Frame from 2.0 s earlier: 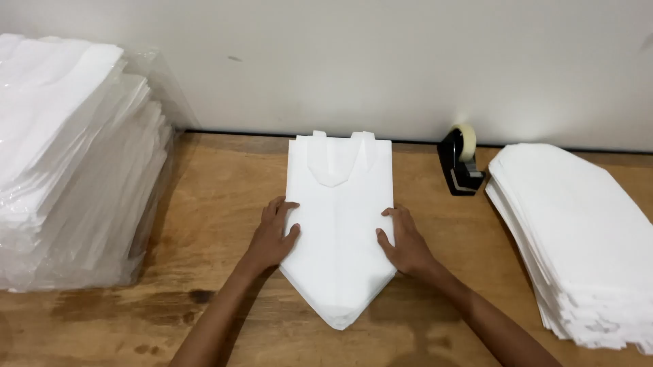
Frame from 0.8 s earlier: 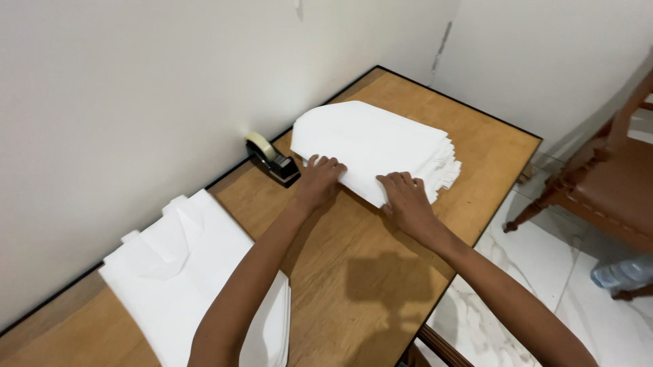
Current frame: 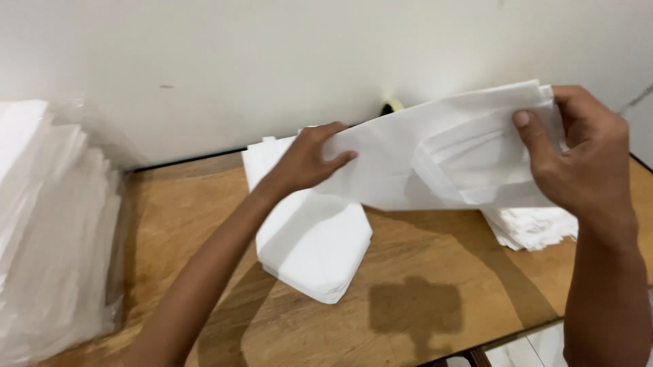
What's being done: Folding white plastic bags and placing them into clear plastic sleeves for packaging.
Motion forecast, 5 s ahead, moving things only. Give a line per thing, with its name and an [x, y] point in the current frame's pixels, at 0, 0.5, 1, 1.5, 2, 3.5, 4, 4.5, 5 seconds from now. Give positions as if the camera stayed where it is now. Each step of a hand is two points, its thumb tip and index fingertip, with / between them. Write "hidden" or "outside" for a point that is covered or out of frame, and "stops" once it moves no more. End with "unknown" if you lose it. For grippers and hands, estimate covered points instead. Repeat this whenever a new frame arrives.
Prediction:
white bags with handles: [444, 153] [322, 194] [311, 210] [309, 207] [308, 194] [310, 207] [303, 196] stops
left hand: [354, 152]/[354, 135] [239, 179]/[230, 169] [235, 192]/[224, 178] [231, 195]/[229, 178] [259, 253]/[258, 240] [269, 212]/[253, 189] [390, 173]/[398, 166] [466, 182]/[486, 156] [462, 186]/[475, 179]
right hand: [519, 113]/[526, 100] [374, 139]/[379, 135] [373, 172]/[387, 169] [387, 200]/[388, 181] [340, 108]/[347, 100] [363, 205]/[362, 188] [466, 184]/[463, 172] [524, 221]/[541, 189] [524, 231]/[519, 213]

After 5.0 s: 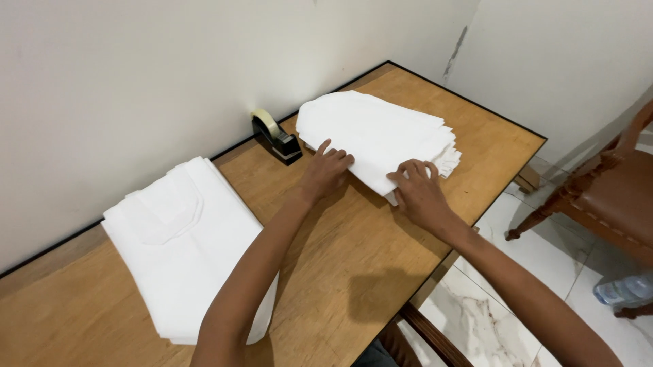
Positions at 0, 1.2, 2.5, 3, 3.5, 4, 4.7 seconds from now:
white bags with handles: [372, 138] [212, 219] [210, 261] [176, 257] [182, 262] [177, 266] [183, 258]
left hand: [342, 173]/[348, 163] [58, 252]/[48, 246] [148, 235]/[146, 230] [81, 277]/[74, 264] [113, 299]/[82, 291] [125, 307]/[110, 290] [167, 224]/[183, 217]
right hand: [399, 193]/[390, 179] [251, 135]/[250, 128] [281, 241]/[282, 245] [203, 163]/[221, 152] [206, 200]/[220, 174] [227, 237]/[232, 215] [297, 176]/[290, 176]

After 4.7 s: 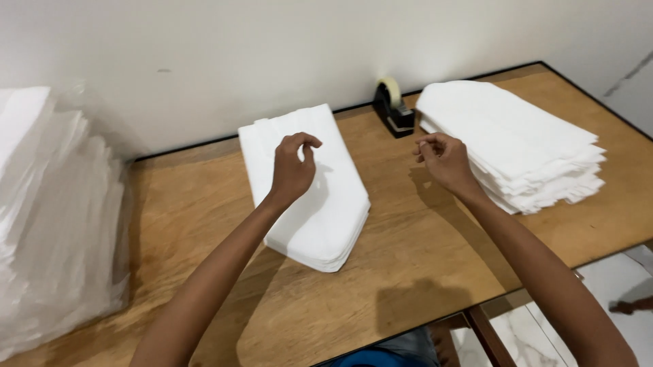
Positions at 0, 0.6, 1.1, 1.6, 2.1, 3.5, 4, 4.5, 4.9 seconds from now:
white bags with handles: [505, 131] [505, 131] [501, 133] [499, 160] [479, 136] [313, 198] [313, 201] [313, 205] [315, 192]
left hand: [305, 148]/[320, 146] [447, 147]/[464, 128] [463, 160]/[477, 149] [475, 157]/[484, 155] [389, 137]/[388, 116] [249, 176]/[252, 170] [293, 159]/[288, 152] [292, 162]/[290, 158] [270, 157]/[272, 153]
right hand: [422, 144]/[415, 142] [528, 174]/[530, 158] [510, 197]/[521, 169] [547, 177]/[540, 164] [598, 84]/[613, 66] [378, 194]/[387, 189] [379, 219]/[369, 230] [370, 214]/[365, 211] [377, 155]/[375, 169]

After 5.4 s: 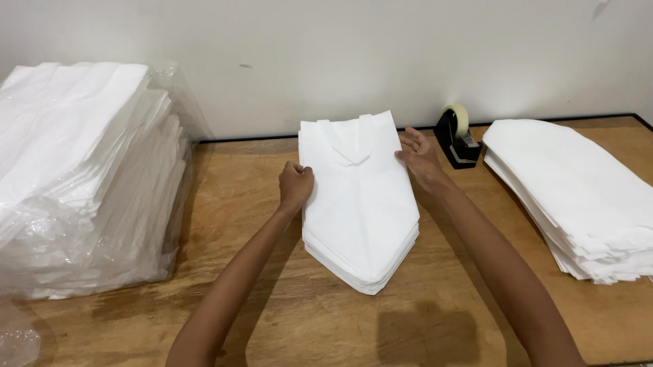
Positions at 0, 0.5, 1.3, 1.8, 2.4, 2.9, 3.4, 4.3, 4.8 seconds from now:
left hand: [307, 171]/[304, 172] [320, 226]/[310, 196] [312, 241]/[307, 210] [354, 276]/[364, 259] [348, 257]/[356, 246] [347, 244]/[358, 247] [355, 259]/[359, 258] [354, 255]/[361, 251] [356, 257]/[359, 248]
right hand: [393, 153]/[409, 130] [405, 211]/[408, 189] [408, 239]/[405, 210] [380, 270]/[368, 262] [382, 244]/[375, 245] [382, 275]/[374, 272] [380, 256]/[377, 255] [382, 273]/[374, 272] [382, 262]/[386, 259]

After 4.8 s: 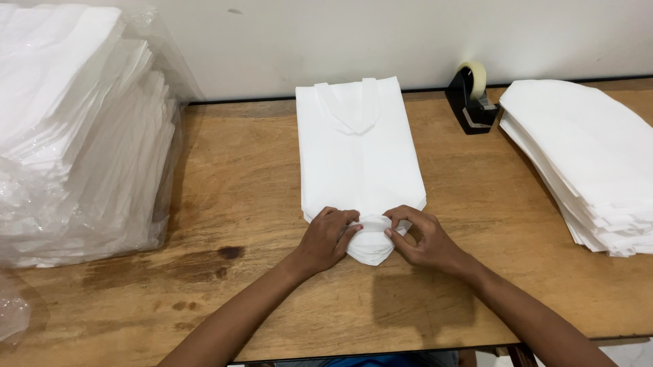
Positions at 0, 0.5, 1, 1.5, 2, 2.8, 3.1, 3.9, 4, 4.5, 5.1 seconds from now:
left hand: [359, 227]/[362, 218] [359, 228]/[366, 222] [359, 231]/[363, 225] [360, 230]/[366, 223] [360, 230]/[362, 225] [363, 236]/[358, 231] [360, 229]/[359, 225] stops
right hand: [387, 232]/[391, 229] [390, 244]/[384, 244] [387, 245]/[394, 234] [385, 243]/[383, 239] [386, 246]/[391, 243] [388, 243]/[387, 238] [382, 252]/[379, 248] [388, 238]/[386, 235] [388, 238]/[386, 234] [388, 251]/[384, 246] [387, 239]/[388, 235]

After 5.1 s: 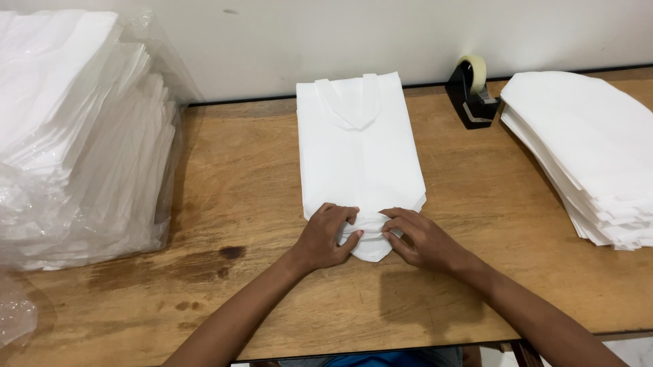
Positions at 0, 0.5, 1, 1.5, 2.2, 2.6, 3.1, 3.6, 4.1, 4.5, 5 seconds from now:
right hand: [386, 237]/[387, 232] [386, 251]/[386, 243] [389, 242]/[387, 237] [387, 246]/[392, 237] [389, 238]/[385, 234] [385, 235]/[381, 233] [386, 240]/[392, 231] [384, 253]/[379, 250] [384, 240]/[380, 235] [385, 241]/[387, 239] [383, 253]/[382, 246]

